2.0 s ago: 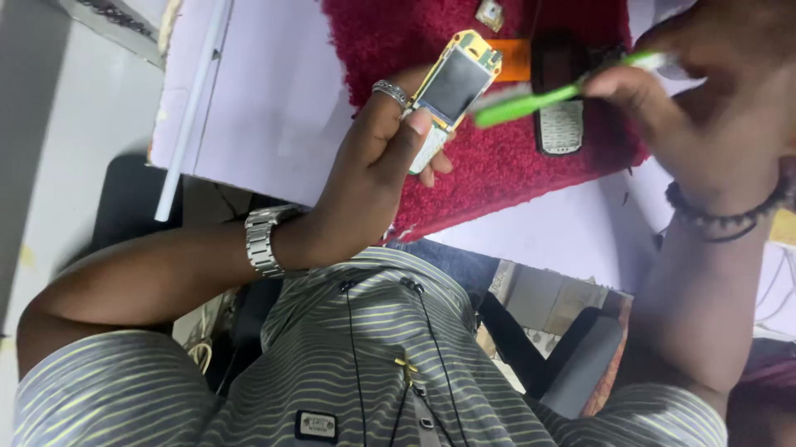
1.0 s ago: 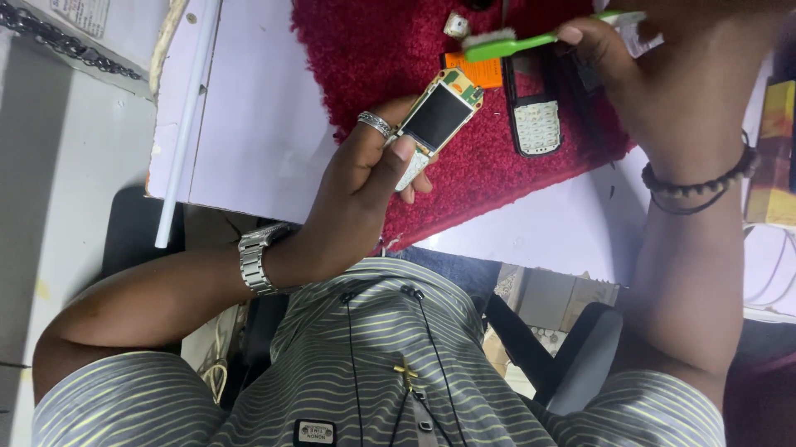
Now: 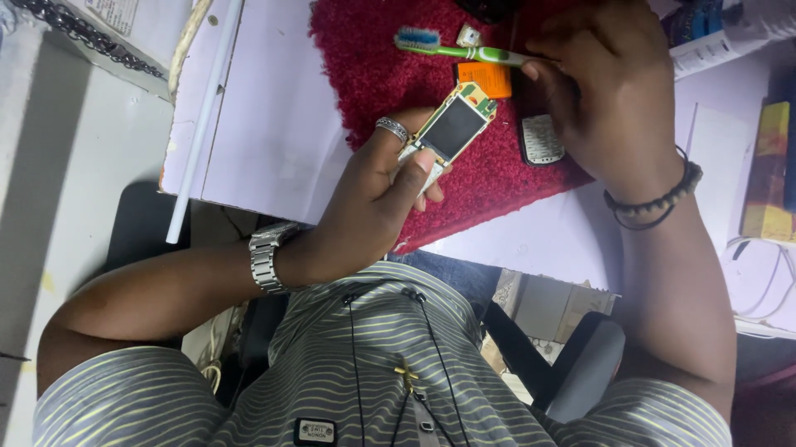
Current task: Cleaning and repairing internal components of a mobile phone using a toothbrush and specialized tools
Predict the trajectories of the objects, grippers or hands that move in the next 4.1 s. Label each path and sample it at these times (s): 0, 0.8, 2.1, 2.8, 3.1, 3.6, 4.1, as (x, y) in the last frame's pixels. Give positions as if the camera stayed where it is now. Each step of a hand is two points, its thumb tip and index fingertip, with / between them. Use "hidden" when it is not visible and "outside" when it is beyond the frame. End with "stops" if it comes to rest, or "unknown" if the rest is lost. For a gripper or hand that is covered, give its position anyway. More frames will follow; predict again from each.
phone circuit board with screen and white keypad: (445, 139) (458, 108) (420, 142) (407, 128) stops
left hand: (428, 156)/(445, 120) (425, 163)/(407, 142) (432, 158)/(431, 139) (411, 138)/(420, 113) (410, 138)/(416, 108) (407, 137)/(419, 113) (408, 139)/(417, 120)
right hand: (526, 57)/(535, 47) (464, 132)/(517, 86) outside (460, 136)/(488, 122) (452, 142)/(482, 127) (450, 137)/(484, 124) (449, 135)/(480, 125)

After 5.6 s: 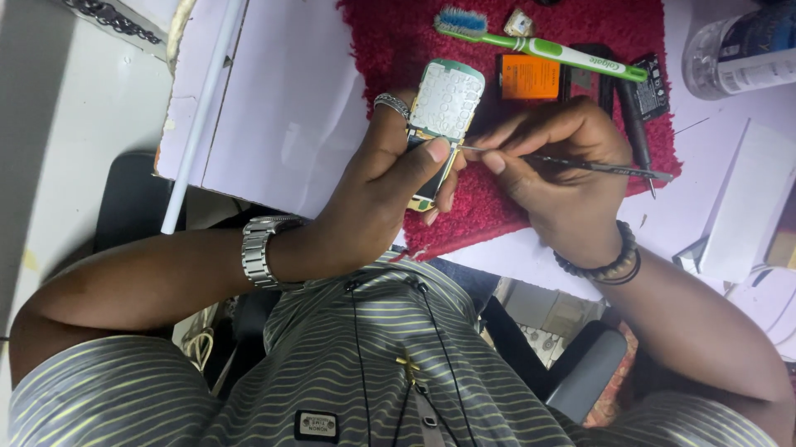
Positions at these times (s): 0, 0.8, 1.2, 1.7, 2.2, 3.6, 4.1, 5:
phone circuit board with screen and white keypad: (438, 134) (438, 137) (437, 137) (438, 142) (447, 144) stops
thin metal pry tool: (567, 163) (568, 167) (565, 176) (567, 173) (599, 148) (578, 177) (584, 175) (591, 137)
left hand: (443, 146)/(453, 126) (445, 145)/(448, 142) (440, 147)/(449, 123) (442, 151)/(451, 132) (452, 156)/(463, 133) (450, 161)/(466, 149) stops
right hand: (484, 155)/(520, 147) (484, 160)/(517, 154) (478, 172)/(507, 168) (477, 174)/(511, 173) (525, 140)/(561, 134) (495, 152)/(531, 160) (505, 159)/(535, 155) (519, 140)/(548, 131)

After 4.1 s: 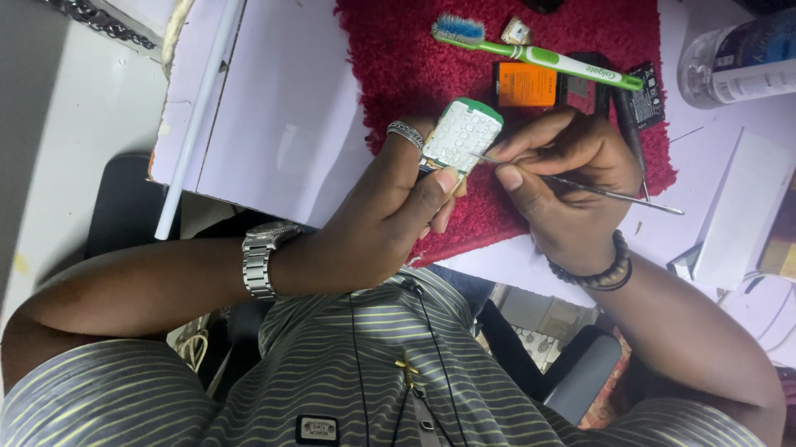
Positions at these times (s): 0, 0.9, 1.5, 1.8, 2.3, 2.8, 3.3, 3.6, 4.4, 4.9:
green and white toothbrush: (539, 56) (539, 56) (539, 56) (539, 56) (539, 56) (539, 56) (539, 56) (539, 56) (541, 52) (608, 15)
thin metal pry tool: (581, 186) (590, 150) (566, 166) (604, 140) (590, 158) (588, 151) (594, 154) (592, 160) hidden hidden
left hand: (450, 173)/(466, 157) (452, 169)/(465, 157) (450, 165)/(463, 152) (453, 160)/(468, 134) (451, 160)/(466, 134) (453, 161)/(462, 138) (455, 163)/(464, 144) (454, 162)/(463, 136) (455, 172)/(462, 160) (463, 175)/(470, 152)
right hand: (503, 169)/(533, 165) (517, 151)/(546, 142) (495, 154)/(526, 163) (537, 136)/(556, 131) (510, 150)/(539, 148) (506, 142)/(537, 148) (508, 140)/(536, 147) (508, 143)/(537, 149) (608, 43)/(677, 7) (643, 41)/(665, 49)

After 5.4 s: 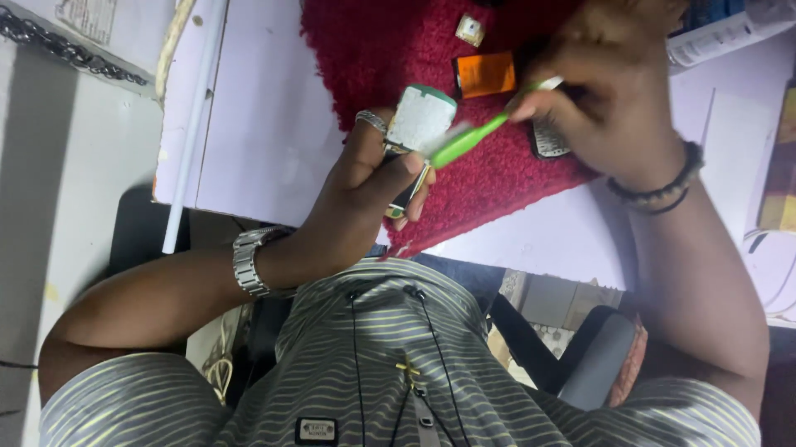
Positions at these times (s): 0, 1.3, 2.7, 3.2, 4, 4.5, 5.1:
phone circuit board with screen and white keypad: (413, 147) (422, 124) (396, 114) stops
green and white toothbrush: (500, 120) (559, 32) stops
small piece of keypad dome sticker: (470, 30) (461, 41) (428, 140) (425, 146) (427, 145) (444, 163) (430, 147)
left hand: (419, 157)/(421, 153) (385, 126)/(388, 124) (412, 149)/(424, 102) (414, 157)/(410, 149) (417, 153)/(415, 142) (423, 172)/(448, 133) (409, 158)/(419, 130)
right hand: (512, 111)/(523, 95) (468, 38)/(471, 55) (428, 154)/(442, 133) (424, 158)/(449, 163) (436, 155)/(455, 134) (463, 161)/(463, 153) (442, 163)/(439, 144)

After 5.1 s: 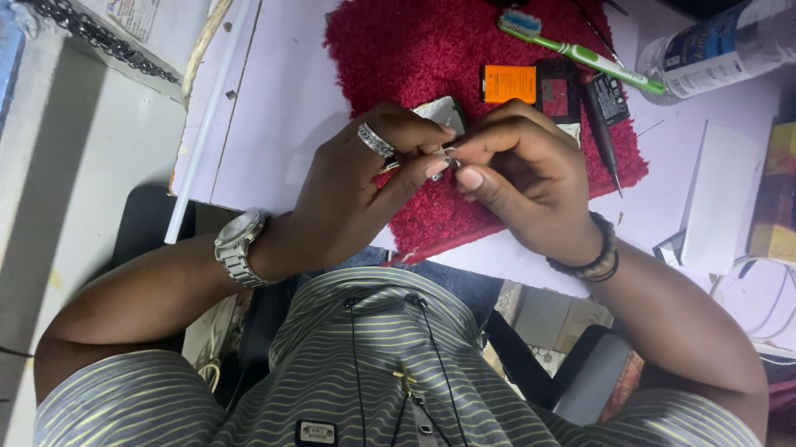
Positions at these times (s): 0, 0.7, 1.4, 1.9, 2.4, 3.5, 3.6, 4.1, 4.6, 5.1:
small piece of keypad dome sticker: (449, 156) (448, 155) (453, 140) (466, 132) (458, 163) (459, 178) (459, 176) (450, 163) (448, 187) (446, 182)
left hand: (433, 165)/(444, 139) (438, 167)/(437, 126) (420, 152)/(426, 142) (442, 159)/(447, 135) (449, 180)/(444, 163) (454, 194)/(452, 178) (449, 192)/(448, 179) (435, 169)/(433, 155) (438, 183)/(434, 177) (432, 183)/(426, 175)
right hand: (462, 172)/(461, 153) (460, 181)/(458, 158) (466, 131)/(469, 120) (485, 125)/(498, 134) (475, 157)/(476, 155) (465, 165)/(454, 183) (468, 162)/(457, 181) (459, 176)/(456, 148) (453, 185)/(457, 185) (451, 186)/(455, 184)

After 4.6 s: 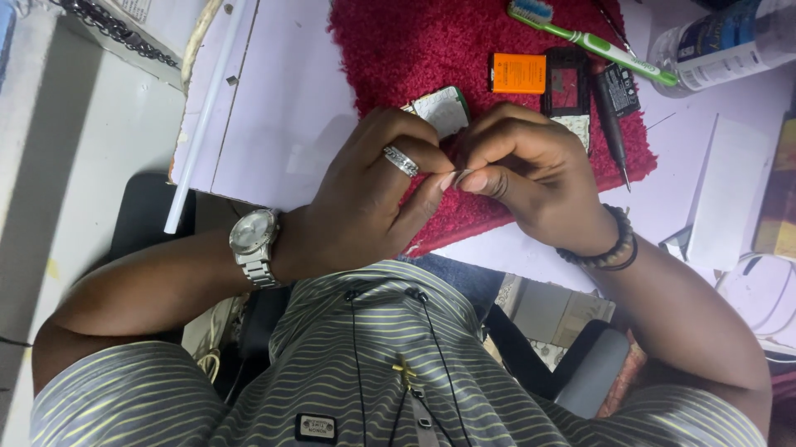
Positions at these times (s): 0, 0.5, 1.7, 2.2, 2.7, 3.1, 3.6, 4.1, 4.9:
small piece of keypad dome sticker: (456, 178) (454, 173) (462, 153) (464, 155) (460, 181) (468, 144) (456, 152) (461, 152) (454, 158)
left hand: (446, 174)/(442, 167) (440, 174)/(434, 165) (457, 174)/(446, 157) (444, 159)/(447, 153) (449, 165)/(449, 164) (446, 161)/(456, 146) (442, 149)/(443, 138) (447, 160)/(448, 142) (436, 152)/(441, 152)
right hand: (461, 176)/(465, 176) (459, 177)/(463, 175) (471, 156)/(469, 157) (469, 164)/(468, 138) (466, 172)/(465, 174) (476, 150)/(478, 145) (456, 167)/(466, 142) (464, 156)/(475, 157) (469, 164)/(464, 157)

